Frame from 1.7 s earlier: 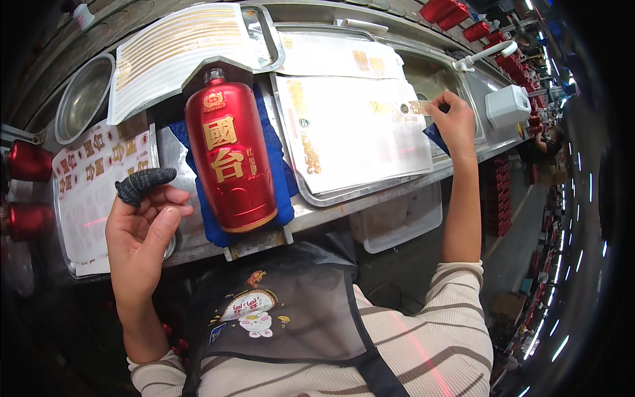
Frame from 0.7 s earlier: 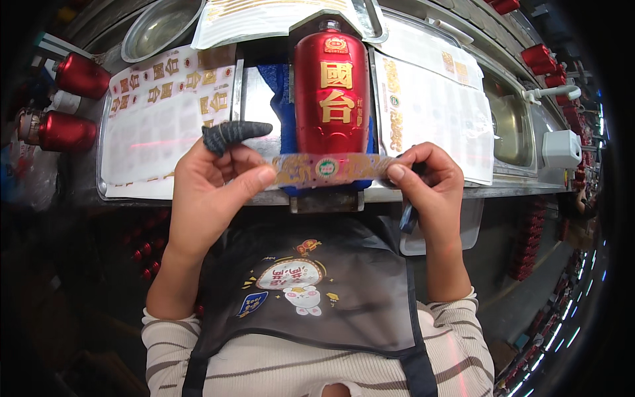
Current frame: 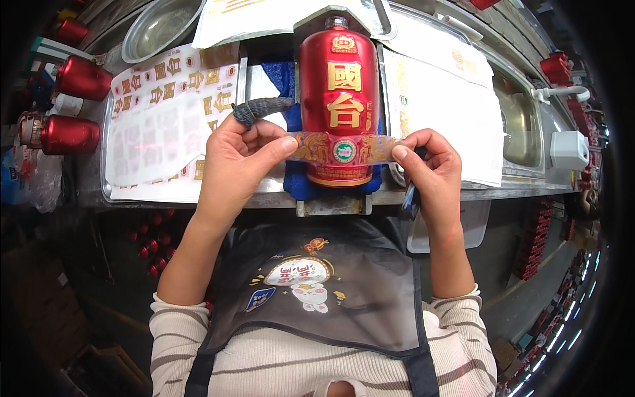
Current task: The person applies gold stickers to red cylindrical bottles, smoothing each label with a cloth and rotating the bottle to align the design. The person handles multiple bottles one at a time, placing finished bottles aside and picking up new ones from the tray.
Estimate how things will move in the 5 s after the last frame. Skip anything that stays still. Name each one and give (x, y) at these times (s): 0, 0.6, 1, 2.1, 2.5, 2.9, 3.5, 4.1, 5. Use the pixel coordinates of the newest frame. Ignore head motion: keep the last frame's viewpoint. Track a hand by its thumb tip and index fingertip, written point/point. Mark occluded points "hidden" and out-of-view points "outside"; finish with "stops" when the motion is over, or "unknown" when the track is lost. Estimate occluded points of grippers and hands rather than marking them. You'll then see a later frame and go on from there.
blue cloth scraper: (410, 198) (404, 192) (390, 194) (392, 190) (392, 191) (395, 197) (393, 202) (394, 204) (375, 203)
left hand: (291, 141)/(282, 116) (296, 136)/(287, 118) (323, 138)/(298, 84) (320, 141)/(303, 92) (319, 137)/(307, 94) (318, 139)/(309, 96) (325, 163)/(308, 104) (328, 167)/(306, 104) (339, 152)/(311, 92)
right hand: (396, 149)/(401, 149) (397, 141)/(400, 134) (372, 134)/(383, 110) (370, 146)/(382, 106) (368, 143)/(384, 105) (368, 155)/(384, 108) (367, 163)/(381, 108) (376, 159)/(381, 109) (354, 154)/(376, 111)

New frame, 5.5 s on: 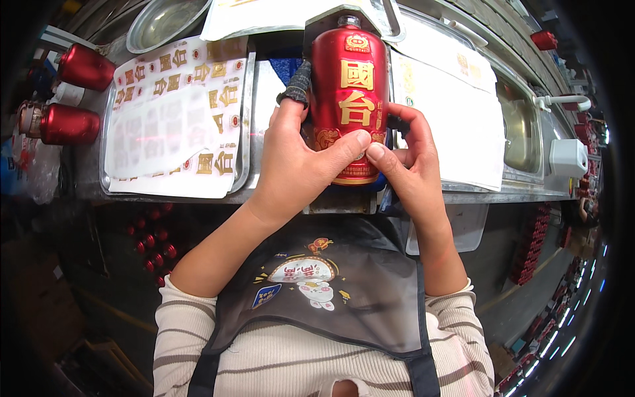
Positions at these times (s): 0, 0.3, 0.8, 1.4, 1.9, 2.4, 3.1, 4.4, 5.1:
gold dragon sticker strip: (355, 143) (354, 148) (353, 147) (357, 148) (357, 147) (359, 146) (359, 144) (369, 147) (365, 143)
blue cloth scraper: (388, 201) (428, 150) (402, 169) (365, 206) (327, 203) (410, 151) (400, 207) (410, 158) (318, 201)
left hand: (365, 135)/(335, 96) (343, 153)/(313, 96) (334, 164)/(308, 103) (337, 159)/(316, 103) (306, 155)/(296, 107) (342, 183)/(326, 107) (355, 182)/(332, 109) (353, 134)/(324, 86) (291, 125)/(289, 89)
right hand: (370, 145)/(385, 109) (435, 122)/(425, 112) (401, 161)/(421, 143) (378, 216)/(366, 211) (341, 211)/(324, 196) (405, 144)/(417, 134) (399, 199)/(392, 178) (393, 158)/(411, 135) (333, 207)/(307, 195)

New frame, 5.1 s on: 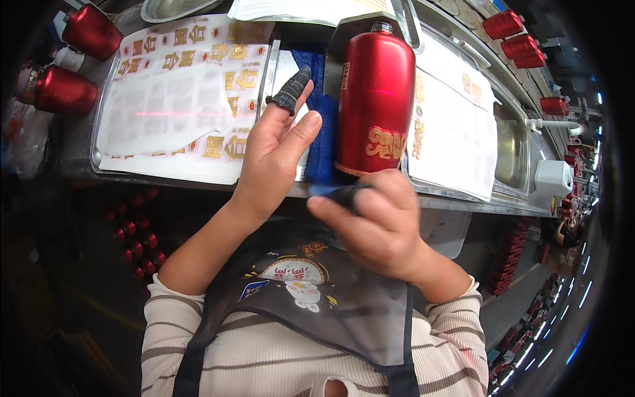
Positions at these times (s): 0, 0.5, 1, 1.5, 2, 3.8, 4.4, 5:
red bottle with gold characters: (377, 101) (369, 86) (361, 104) (368, 103) (365, 101) (364, 102) (366, 103) (369, 105)
gold dragon sticker strip: (386, 142) (382, 147) (379, 152) (365, 144) (371, 142) (367, 142) (383, 147) (367, 146)
blue cloth scraper: (335, 195) (425, 168) (379, 204) (442, 142) (400, 207) (408, 201) (404, 206) (434, 156)
left hand: (312, 116)/(309, 81) (362, 183)/(395, 121) (352, 181)/(331, 86) (369, 192)/(351, 81) (378, 151)/(336, 80) (385, 151)/(344, 103) (382, 138)/(345, 99) (364, 182)/(336, 93)
right hand: (347, 202)/(328, 187) (396, 183)/(411, 162) (386, 186)/(396, 172) (450, 132)/(450, 117) (384, 154)/(393, 147) (389, 142)/(397, 141) (385, 144)/(395, 142) (449, 131)/(437, 126)

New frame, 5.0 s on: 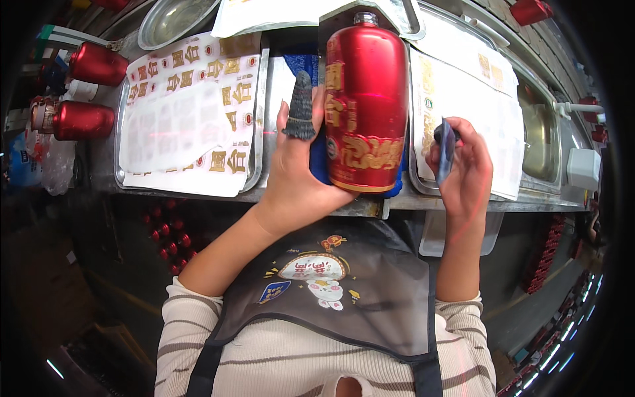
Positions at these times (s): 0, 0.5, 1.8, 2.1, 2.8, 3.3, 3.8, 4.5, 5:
red bottle with gold characters: (366, 105) (360, 107) (361, 103) (362, 108) (366, 98) (364, 99) (378, 121) (217, 204) (182, 228)
gold dragon sticker strip: (363, 152) (347, 153) (355, 150) (377, 152) (374, 148) (387, 152) hidden hidden hidden
blue cloth scraper: (446, 154) (418, 166) (366, 188) (379, 208) (352, 193) (369, 207) (460, 184) (300, 230) hidden
left hand: (367, 187)/(329, 97) (362, 185)/(320, 97) (334, 177)/(340, 141) (351, 180)/(342, 116) (347, 173)/(357, 105) (363, 174)/(386, 112) (361, 22)/(350, 38) (145, 162)/(155, 149) (180, 225)/(178, 231)
right hand: (461, 125)/(447, 120) (414, 153)/(425, 143) (381, 207)/(365, 197) (384, 213)/(381, 201) (376, 198)/(364, 189) (391, 210)/(376, 195) (468, 163)/(461, 162) (303, 224)/(236, 193) (300, 134)/(291, 55)

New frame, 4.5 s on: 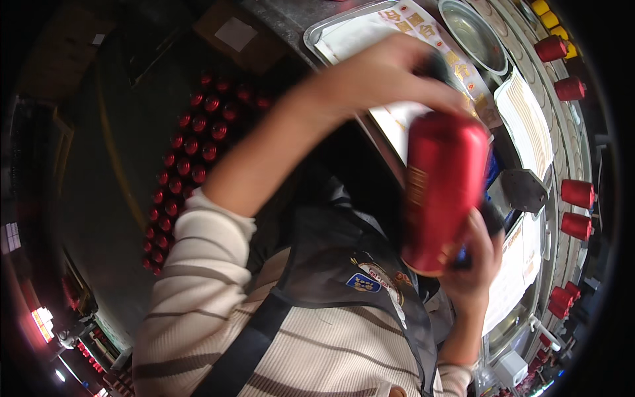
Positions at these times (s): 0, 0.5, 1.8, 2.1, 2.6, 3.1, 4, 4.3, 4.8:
red bottle with gold characters: (442, 191) (238, 121) hidden hidden hidden hidden hidden hidden hidden
blue cloth scraper: (460, 258) hidden hidden hidden hidden hidden (467, 301) stops
plain red bottle: outside outside outside outside (496, 210) (496, 215) (505, 223) stops
translucent white cover sheet: (372, 74) (372, 74) (372, 74) (372, 74) (372, 74) (372, 74) (377, 61) (382, 63) (385, 63)
left hand: (460, 111)/(453, 104) (240, 117)/(231, 119) outside outside (550, 201)/(526, 162) (531, 221)/(513, 173) (422, 134)/(429, 119) (423, 138)/(428, 127) (421, 139)/(430, 130)
right hand: (435, 249)/(473, 208) (487, 205)/(522, 171) (486, 243)/(512, 222) (489, 269)/(509, 255) (454, 249)/(517, 228) (457, 248)/(508, 236) (487, 271)/(513, 255) (488, 268)/(511, 253) (485, 267)/(507, 253)

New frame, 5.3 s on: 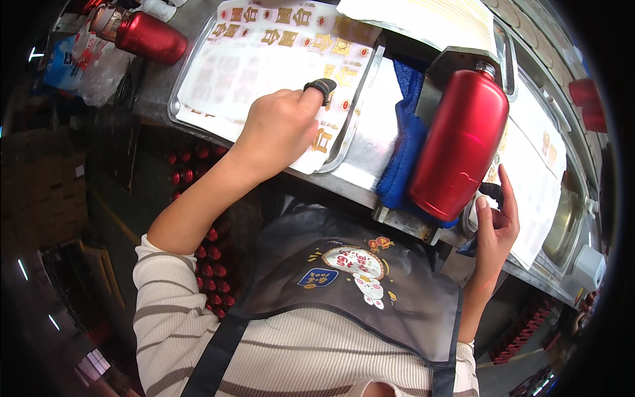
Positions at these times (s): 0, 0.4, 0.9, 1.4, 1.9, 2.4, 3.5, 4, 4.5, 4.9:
blue cloth scraper: (467, 247) (469, 246) hidden hidden hidden hidden (508, 288) hidden hidden hidden
plain red bottle: (460, 144) (460, 144) (460, 144) (460, 144) (460, 144) (460, 144) (460, 144) (456, 141) (455, 132) (457, 141)
translucent white cover sheet: (241, 77) (242, 78) (243, 78) (240, 79) (227, 78) hidden hidden hidden hidden hidden
left hand: (309, 119)/(310, 107) (307, 117)/(311, 112) (311, 115)/(311, 101) (314, 113)/(305, 99) (289, 93)/(280, 92) outside/(336, 12) (419, 118)/(405, 55) (469, 152)/(442, 77) (463, 155)/(446, 99) (439, 141)/(436, 94)
right hand: (479, 198)/(501, 167) (481, 197)/(502, 167) (480, 196)/(501, 167) (481, 194)/(501, 165) (490, 195)/(508, 168) (422, 173)/(451, 90) (529, 287)/(530, 285) (430, 220)/(471, 161) (439, 200)/(483, 155) (440, 211)/(477, 163)

